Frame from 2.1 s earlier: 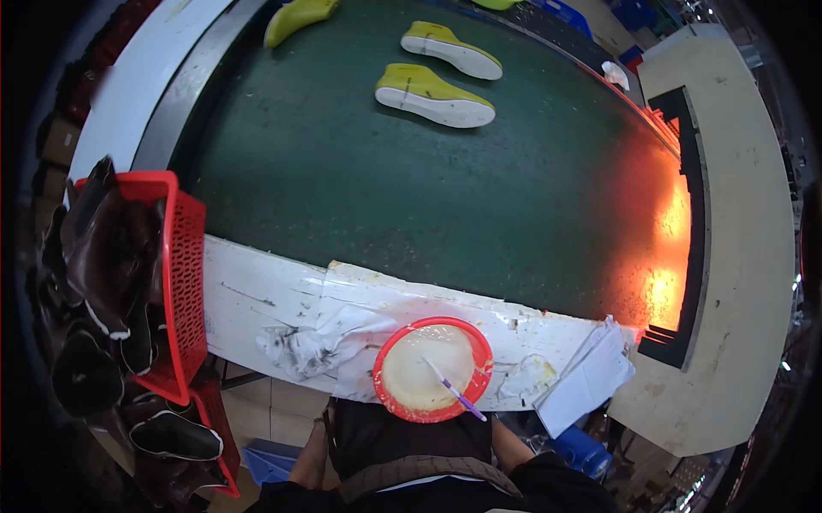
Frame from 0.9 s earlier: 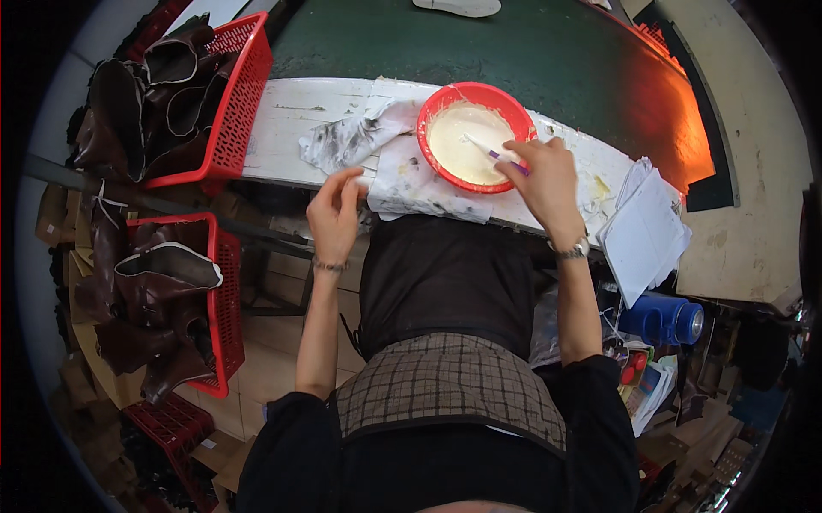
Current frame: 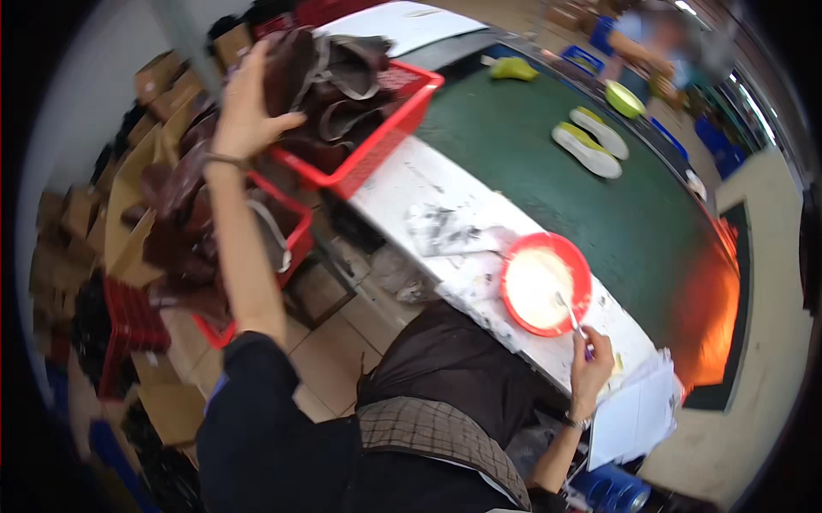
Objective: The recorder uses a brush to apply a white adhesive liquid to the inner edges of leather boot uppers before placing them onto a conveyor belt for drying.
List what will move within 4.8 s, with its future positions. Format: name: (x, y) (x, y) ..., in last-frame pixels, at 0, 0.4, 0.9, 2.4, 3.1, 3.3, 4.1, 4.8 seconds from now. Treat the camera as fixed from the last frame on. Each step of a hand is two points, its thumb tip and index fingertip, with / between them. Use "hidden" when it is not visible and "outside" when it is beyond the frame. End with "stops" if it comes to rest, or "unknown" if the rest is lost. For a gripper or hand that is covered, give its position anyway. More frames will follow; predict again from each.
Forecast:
white and purple toothbrush: (575, 323) (576, 313) (585, 301) (562, 290) (586, 300) (585, 305) (601, 281) (611, 279)
brown leather boot upper: (290, 72) (264, 75) (238, 61) (460, 255) (443, 199) (436, 186) (501, 233) (533, 218)
left hand: (310, 107)/(287, 46) (274, 64)/(262, 40) (259, 1)/(195, 2) (514, 216)/(515, 210) (424, 250)/(441, 175) (423, 218)/(439, 167) (485, 266)/(499, 228) (530, 243)/(547, 211)
right hand: (584, 338)/(591, 330) (577, 330)/(587, 320) (589, 324)/(592, 318) (566, 301)/(574, 288) (589, 313)/(595, 309) (587, 320)/(592, 316) (599, 293)/(609, 284) (607, 293)/(617, 286)

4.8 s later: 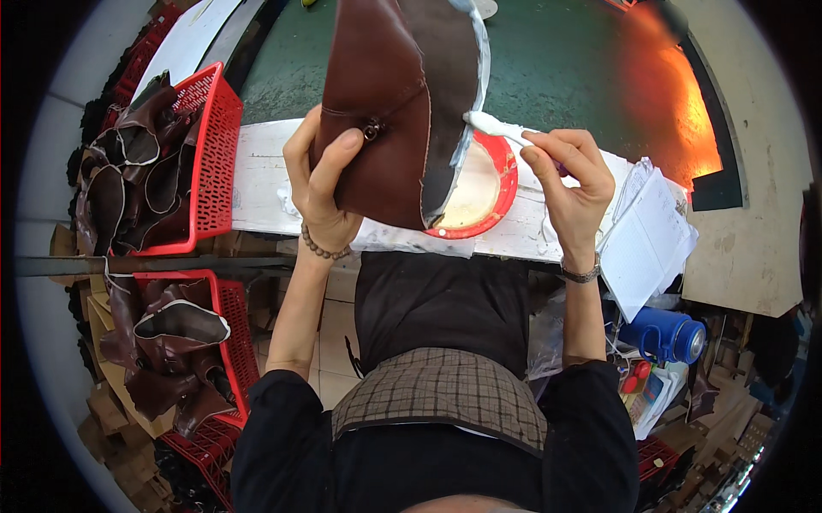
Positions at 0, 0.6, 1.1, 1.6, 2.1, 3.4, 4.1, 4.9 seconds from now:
white and purple toothbrush: (514, 137) (495, 156) (505, 162) (497, 158) (471, 130) (531, 167) (517, 185) (528, 166)
brown leather boot upper: (401, 113) (401, 81) (337, 156) (350, 161) (409, 201) (295, 94) (378, 27) (400, 50)
left hand: (383, 159)/(351, 124) (377, 120)/(386, 87) (287, 192)/(291, 162) (289, 190)/(307, 170) (342, 234)/(362, 191) (285, 146)/(317, 118) (375, 53)/(377, 51) (240, 194)/(234, 165)
right hand: (526, 153)/(532, 137) (507, 167)/(509, 164) (522, 169)/(521, 164) (512, 171)/(516, 157) (494, 133)/(495, 120) (545, 166)/(543, 172) (527, 180)/(527, 180) (543, 170)/(535, 169)

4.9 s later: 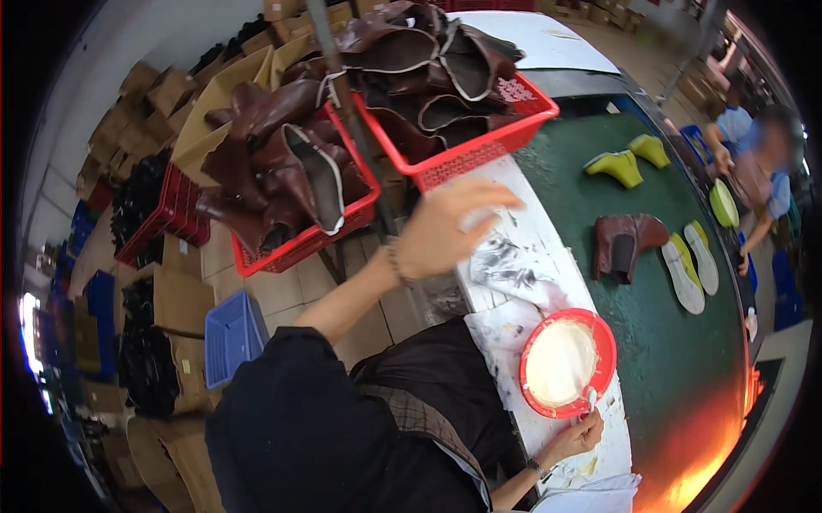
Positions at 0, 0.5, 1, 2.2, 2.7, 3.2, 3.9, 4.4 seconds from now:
white and purple toothbrush: (592, 403) (598, 401) (597, 401) (597, 379) (588, 401) (589, 380) (593, 384) (585, 399)
brown leather boot upper: (234, 169) (236, 167) (216, 147) (507, 238) (521, 235) (503, 343) (541, 240) (532, 227)
left hand: (493, 218)/(516, 203) (258, 179)/(213, 178) (231, 167)/(203, 161) (515, 215)/(527, 201) (534, 229)/(542, 218) (526, 342)/(548, 331) (563, 238)/(571, 198) (492, 245)/(534, 204)
right hand: (595, 415)/(592, 408) (602, 413)/(590, 414) (601, 415)/(591, 413) (603, 400)/(606, 394) (589, 414)/(596, 412) (593, 396)/(605, 389) (592, 396)/(598, 395) (590, 413)/(597, 411)

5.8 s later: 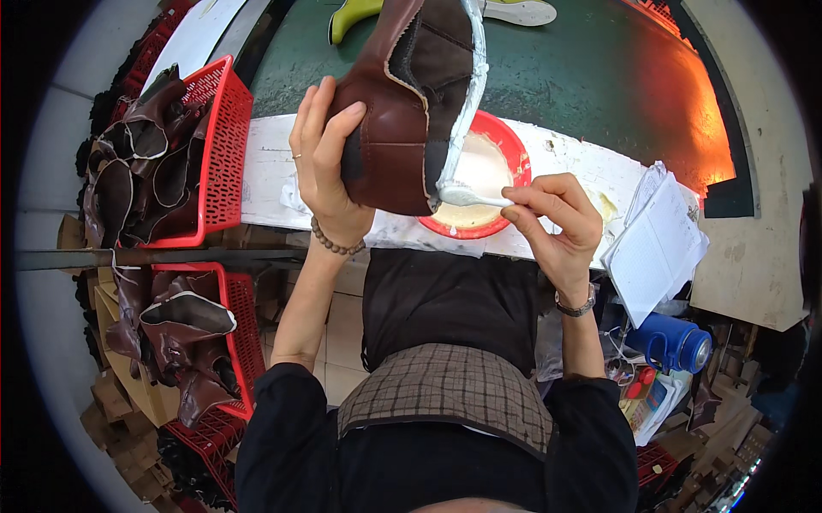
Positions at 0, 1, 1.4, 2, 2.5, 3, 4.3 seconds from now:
white and purple toothbrush: (491, 201) (477, 157) (499, 158) (525, 181) (462, 144) (451, 143) (498, 153)
brown leather boot upper: (408, 109) (372, 195) (377, 196) (369, 203) (433, 230) (458, 240) (372, 216)
left hand: (390, 140)/(347, 106) (294, 213)/(297, 200) (307, 213)/(309, 175) (298, 214)/(300, 193) (353, 241)/(385, 205) (383, 258)/(421, 214) (305, 243)/(316, 228)
right hand: (507, 211)/(513, 190) (508, 163)/(510, 143) (521, 163)/(524, 147) (540, 185)/(542, 172) (492, 151)/(489, 134) (490, 145)/(489, 128) (516, 158)/(520, 153)

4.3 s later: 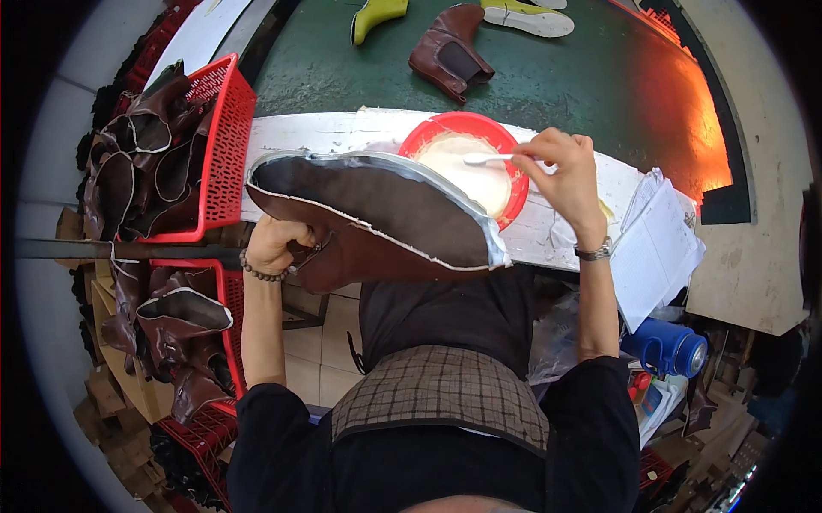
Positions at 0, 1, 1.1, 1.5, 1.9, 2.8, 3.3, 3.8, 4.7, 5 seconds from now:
white and purple toothbrush: (501, 158) (580, 154) (579, 156) (564, 165) (569, 166) (508, 172) (535, 176) (485, 157) (516, 169) (532, 179)
brown leather boot upper: (375, 215) (355, 65) (357, 52) outside (455, 5) stops
brown leather boot upper: (158, 115) (158, 115) (158, 115) (158, 115) (158, 115) (288, 157) (325, 152) (376, 226) (353, 149) (355, 153)
left hand: (307, 239)/(319, 225) (325, 137)/(331, 127) (330, 118)/(333, 113) outside outside (262, 125)/(261, 128) (337, 127)/(310, 97) (388, 207)/(393, 184) (360, 208)/(319, 123) (344, 221)/(331, 136)
right hand: (518, 163)/(522, 159) (573, 160)/(566, 158) (571, 162)/(564, 162) (560, 178)/(554, 179) (565, 174)/(558, 174) (523, 179)/(521, 171) (548, 193)/(549, 182) (505, 164)/(504, 149) (531, 176)/(535, 176) (539, 190)/(543, 184)

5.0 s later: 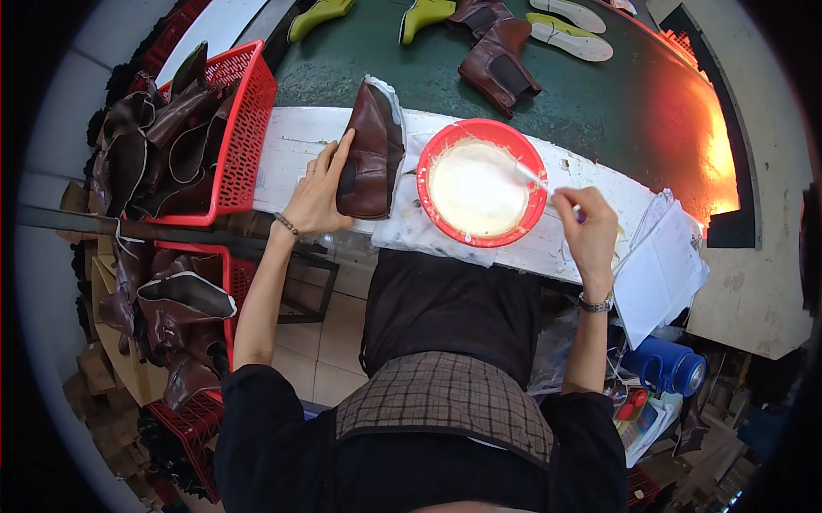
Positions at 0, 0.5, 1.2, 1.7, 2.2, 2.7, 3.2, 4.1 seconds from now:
white and purple toothbrush: (547, 189) (516, 185) (539, 166) (508, 213) (519, 191) (510, 170) (523, 169) (533, 195)
brown leather boot upper: (372, 150) (391, 119) (447, 126) (437, 113) (377, 164) (395, 186) (442, 231) (417, 223)
left hand: (356, 218)/(350, 131) (339, 198)/(365, 126) (403, 201)/(396, 126) (411, 158)/(382, 95) (318, 203)/(322, 172) (327, 224)/(332, 219) (375, 252)/(404, 185) (355, 244)/(373, 182)
right hand: (554, 200)/(558, 194) (530, 197)/(531, 184) (548, 180)/(554, 162) (524, 226)/(527, 207) (533, 191)/(539, 189) (543, 184)/(545, 169) (545, 179)/(546, 162) (542, 201)/(546, 182)

